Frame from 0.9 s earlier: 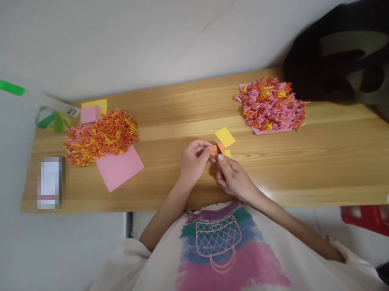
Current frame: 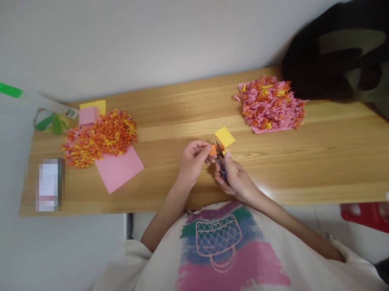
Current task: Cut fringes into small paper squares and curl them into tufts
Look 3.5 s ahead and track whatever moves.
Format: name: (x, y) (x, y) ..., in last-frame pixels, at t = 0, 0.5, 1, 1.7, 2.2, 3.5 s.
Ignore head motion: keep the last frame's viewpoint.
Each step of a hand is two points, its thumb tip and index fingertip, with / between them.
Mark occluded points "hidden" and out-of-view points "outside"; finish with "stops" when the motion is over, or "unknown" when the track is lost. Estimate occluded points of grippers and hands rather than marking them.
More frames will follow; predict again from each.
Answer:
black thread snips with blue handles: (221, 161) (222, 161) (222, 162) (226, 155) (240, 142) (230, 164)
left hand: (215, 147)/(209, 147) (216, 151)/(212, 150) (216, 152)/(212, 152) (215, 152)/(209, 151) (216, 153)/(212, 158) (211, 146)/(210, 155)
right hand: (223, 148)/(217, 170) (221, 150)/(218, 168) (220, 151)/(218, 169) (222, 152)/(218, 163) (219, 153)/(225, 156) (236, 167)/(225, 176)

